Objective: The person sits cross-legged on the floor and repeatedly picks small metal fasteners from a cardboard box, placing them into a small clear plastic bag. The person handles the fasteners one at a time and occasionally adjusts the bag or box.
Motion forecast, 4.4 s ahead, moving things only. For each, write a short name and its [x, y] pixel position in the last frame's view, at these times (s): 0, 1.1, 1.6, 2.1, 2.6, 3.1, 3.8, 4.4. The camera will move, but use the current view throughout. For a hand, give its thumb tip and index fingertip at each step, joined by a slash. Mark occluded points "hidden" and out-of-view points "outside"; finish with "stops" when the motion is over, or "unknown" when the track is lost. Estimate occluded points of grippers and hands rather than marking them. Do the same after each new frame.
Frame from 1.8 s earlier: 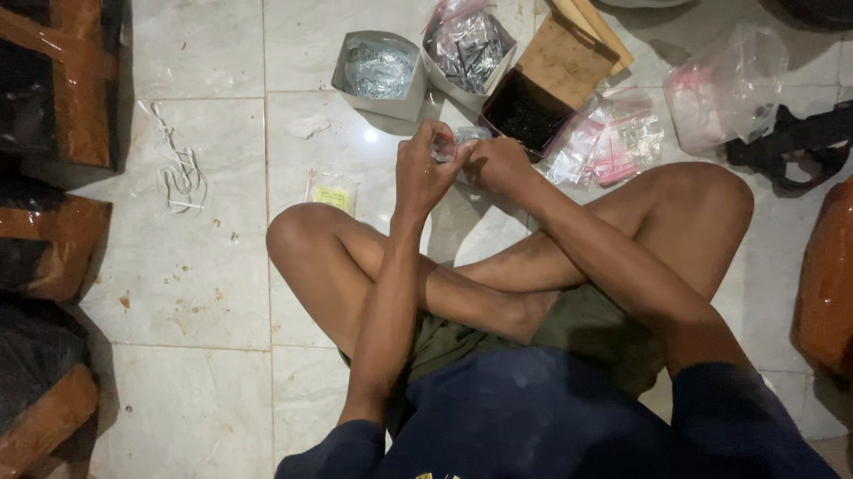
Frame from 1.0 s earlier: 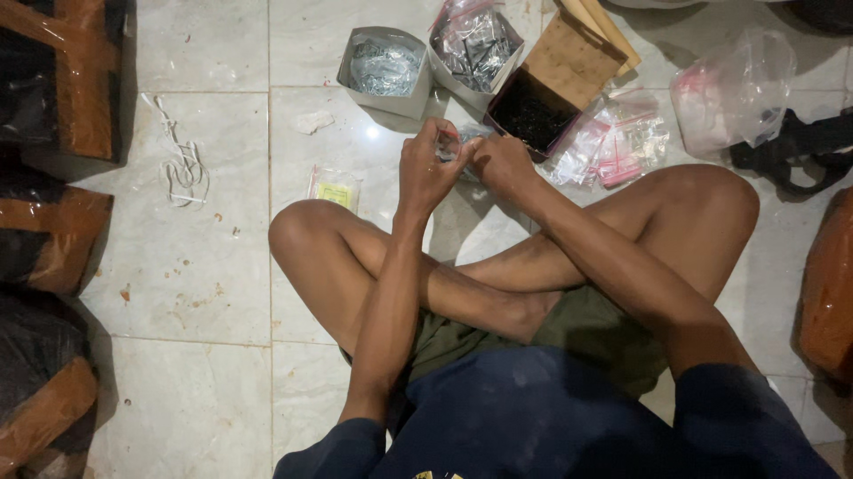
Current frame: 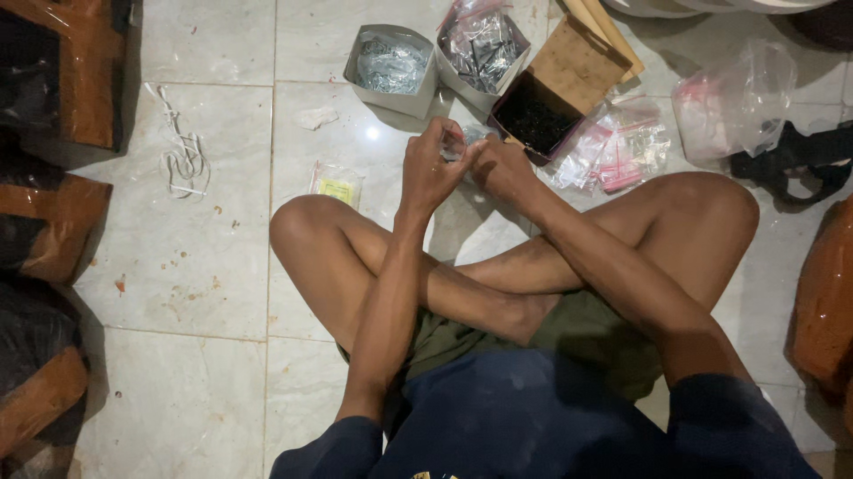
small clear zip bag: [453, 144] [456, 143] [466, 148] [464, 148] [475, 139] [488, 57] [476, 38] hidden
left hand: [486, 145]/[460, 137] [487, 144]/[463, 137] [487, 146]/[473, 139] [483, 160]/[463, 132] [477, 136]/[470, 140] [426, 134]/[427, 128] [434, 132]/[434, 121] [471, 139]/[470, 134]
right hand: [471, 149]/[477, 160] [486, 152]/[497, 158] [482, 142]/[484, 136] [476, 149]/[480, 142] [499, 148]/[488, 117] [489, 69]/[486, 67] [489, 106]/[487, 66] [575, 152]/[605, 122]

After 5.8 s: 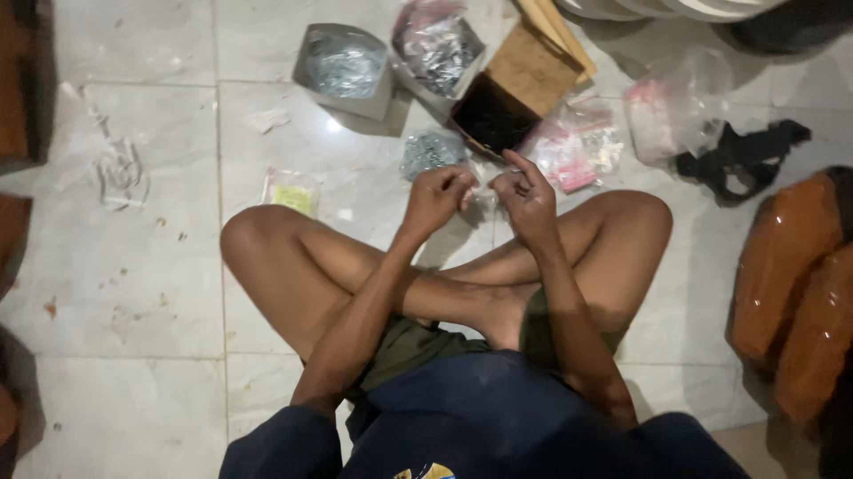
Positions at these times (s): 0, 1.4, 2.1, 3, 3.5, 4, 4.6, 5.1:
small clear zip bag: [482, 197] [467, 206] [474, 216] [476, 222] [468, 222] [463, 219] [470, 213] [485, 190]
left hand: [471, 176]/[475, 183] [461, 190]/[472, 184] [477, 212]/[487, 202] [478, 215]/[474, 215] [467, 210]/[460, 210] [469, 199]/[449, 210] [486, 263]/[487, 186] [479, 200]/[479, 187]
right hand: [498, 180]/[509, 150] [474, 197]/[478, 203] [482, 199]/[484, 218] [479, 196]/[475, 200] [470, 213]/[469, 213] [480, 210]/[478, 216] [473, 224]/[465, 222] [477, 209]/[470, 211]

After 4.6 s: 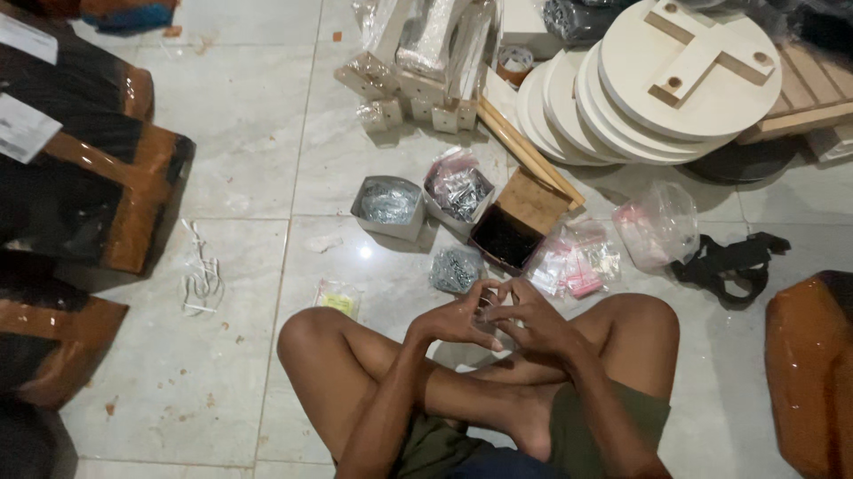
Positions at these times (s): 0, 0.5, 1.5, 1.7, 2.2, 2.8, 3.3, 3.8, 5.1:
small clear zip bag: [488, 311] [500, 293] [462, 271] [465, 272] [476, 280] [473, 278] [406, 264] [423, 263] [444, 269]
black screws: hidden hidden hidden [514, 231] [492, 269] [480, 267] hidden hidden hidden
left hand: [504, 355]/[501, 289] [495, 302]/[495, 290] [482, 269]/[467, 265] [486, 269]/[471, 266] [486, 275]/[474, 270] [490, 279]/[479, 269] [426, 246]/[412, 250] [444, 251]/[428, 253] [463, 260]/[448, 258]
right hand: [490, 320]/[483, 320] [494, 309]/[488, 311] [513, 236]/[509, 234] [511, 232]/[510, 220] [504, 271]/[502, 267] [486, 266]/[487, 252] [454, 276]/[452, 269] [452, 280]/[452, 275] [473, 256]/[474, 254]

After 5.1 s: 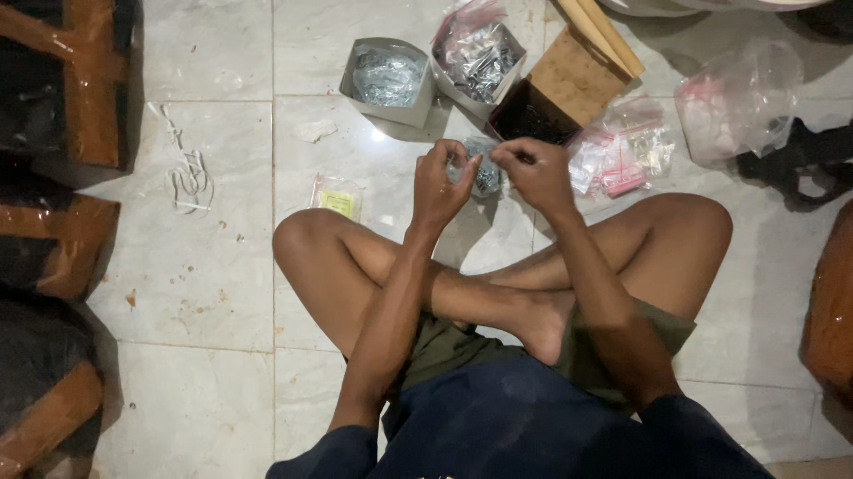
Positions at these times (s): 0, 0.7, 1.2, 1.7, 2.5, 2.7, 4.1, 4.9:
small clear zip bag: [457, 169] [459, 166] [441, 162] [442, 165] [463, 168] [457, 153] [487, 174] [454, 24]
left hand: [481, 158]/[463, 156] [477, 159]/[464, 153] [461, 147]/[447, 148] [464, 149]/[450, 154] [481, 164]/[472, 157] [428, 133]/[446, 111] [485, 166]/[479, 167] [449, 32]/[427, 7]
right hand: [494, 152]/[494, 149] [474, 164]/[471, 156] [480, 182]/[477, 174] [480, 183]/[481, 174] [487, 158]/[483, 158] [479, 165]/[476, 156] [498, 159]/[502, 158] [647, 127]/[645, 115]

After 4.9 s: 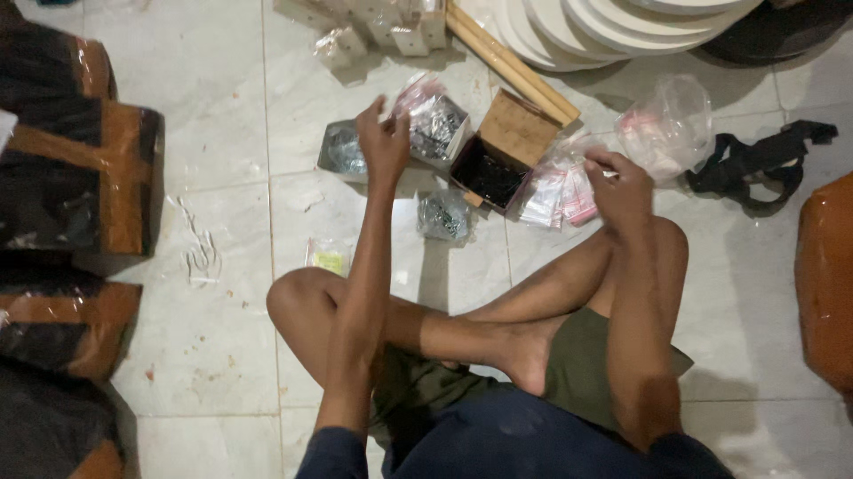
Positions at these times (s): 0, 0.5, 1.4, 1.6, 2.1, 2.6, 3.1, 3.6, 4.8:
small clear zip bag: hidden [550, 191] [576, 196] [575, 191] [579, 185] [578, 183] [572, 182] [558, 180] [462, 247]
left hand: [403, 111]/[384, 94] [468, 134]/[440, 89] [494, 123]/[443, 98] [498, 120]/[442, 102] [441, 122]/[446, 91] [440, 159]/[456, 104] [450, 150]/[450, 106] [443, 183]/[445, 152] [476, 267]/[460, 228]
right hand: [589, 163]/[587, 153] [538, 197]/[571, 175] [568, 178]/[576, 188] [569, 172]/[577, 179] [576, 169]/[581, 186] [578, 167]/[578, 181] [569, 170]/[571, 169] [549, 178]/[565, 140] [468, 252]/[464, 247]

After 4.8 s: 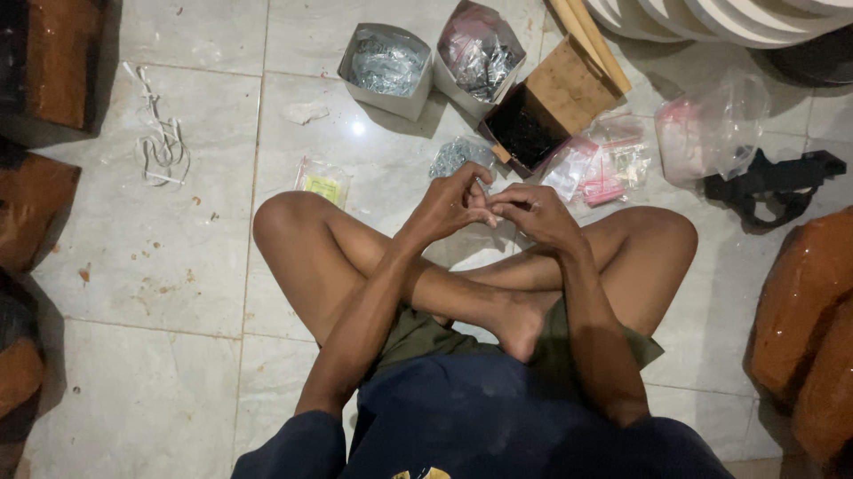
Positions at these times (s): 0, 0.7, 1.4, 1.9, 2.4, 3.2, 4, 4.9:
small clear zip bag: [486, 201] [490, 213] [505, 204] [500, 215] [489, 179] [473, 156] [468, 163] [456, 162]
left hand: [499, 225]/[491, 180] [495, 228]/[494, 201] [505, 225]/[501, 212] [500, 217]/[485, 208] [484, 170]/[477, 157] [473, 167]/[476, 136] [475, 166]/[472, 150] [485, 165]/[470, 150]
right hand: [490, 207]/[486, 201] [482, 215]/[502, 211] [506, 196]/[515, 200] [506, 232]/[511, 213] [499, 195]/[505, 191] [498, 183]/[468, 163] [500, 188]/[478, 168] [525, 151]/[537, 142]

